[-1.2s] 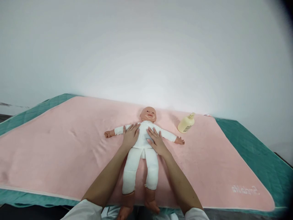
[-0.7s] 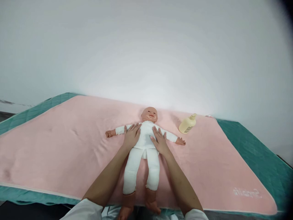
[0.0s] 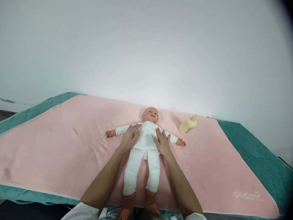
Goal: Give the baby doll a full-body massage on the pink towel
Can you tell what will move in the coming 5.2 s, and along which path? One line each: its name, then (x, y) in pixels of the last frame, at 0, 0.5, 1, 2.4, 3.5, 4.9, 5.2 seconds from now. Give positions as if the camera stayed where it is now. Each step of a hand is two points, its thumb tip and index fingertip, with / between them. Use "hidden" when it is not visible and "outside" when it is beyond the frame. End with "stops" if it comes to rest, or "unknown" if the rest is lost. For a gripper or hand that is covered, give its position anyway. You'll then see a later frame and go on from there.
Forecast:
left hand: (140, 132)/(143, 126) (149, 147)/(153, 146) (149, 145)/(154, 139) (140, 130)/(139, 125) (139, 131)/(139, 125) (144, 137)/(150, 137) (149, 146)/(152, 148)

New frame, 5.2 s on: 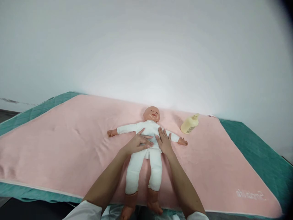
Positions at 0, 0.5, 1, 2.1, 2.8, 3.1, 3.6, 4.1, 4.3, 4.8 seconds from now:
left hand: (151, 146)/(154, 147) (151, 144)/(156, 137) (150, 138)/(153, 128) unknown

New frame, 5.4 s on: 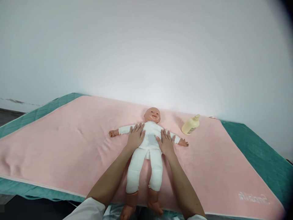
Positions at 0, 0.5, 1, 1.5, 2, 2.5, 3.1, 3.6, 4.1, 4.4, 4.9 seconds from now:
left hand: (144, 131)/(144, 124) (146, 133)/(149, 127) (152, 149)/(158, 143) (148, 137)/(148, 127) (140, 131)/(140, 125) (137, 130)/(137, 125) (127, 131)/(130, 129) (123, 135)/(124, 134) (118, 132)/(121, 130) (117, 125)/(117, 126) (115, 123)/(116, 124)

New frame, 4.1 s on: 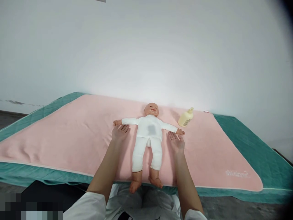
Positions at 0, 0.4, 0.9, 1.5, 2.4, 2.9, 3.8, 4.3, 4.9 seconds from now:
left hand: (121, 125)/(123, 123) (120, 120)/(120, 120) (118, 118)/(119, 118) (116, 117)/(119, 118) (115, 118)/(118, 119) (117, 118)/(117, 117) (116, 119)/(118, 117) (113, 119)/(119, 118) (116, 119)/(120, 119)
right hand: (177, 135)/(175, 132) (179, 132)/(176, 130) (182, 127)/(179, 128) (185, 129)/(180, 128) (185, 130)/(181, 129) (182, 130)/(181, 129) stops

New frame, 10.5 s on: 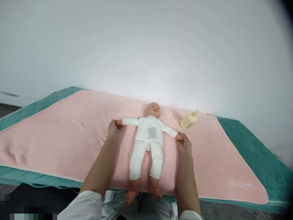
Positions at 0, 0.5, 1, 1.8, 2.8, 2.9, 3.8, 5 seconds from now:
left hand: (114, 120)/(118, 120) (114, 118)/(117, 121) (113, 117)/(117, 120) (132, 119)/(129, 118) (152, 139)/(153, 130) (151, 139)/(153, 130) (119, 121)/(116, 123) (153, 140)/(157, 137)
right hand: (182, 134)/(183, 134) (182, 132)/(182, 132) (181, 133)/(183, 132) (174, 134)/(179, 129) (153, 141)/(153, 132) (153, 141)/(153, 132) (185, 132)/(182, 134) (159, 135)/(153, 129)

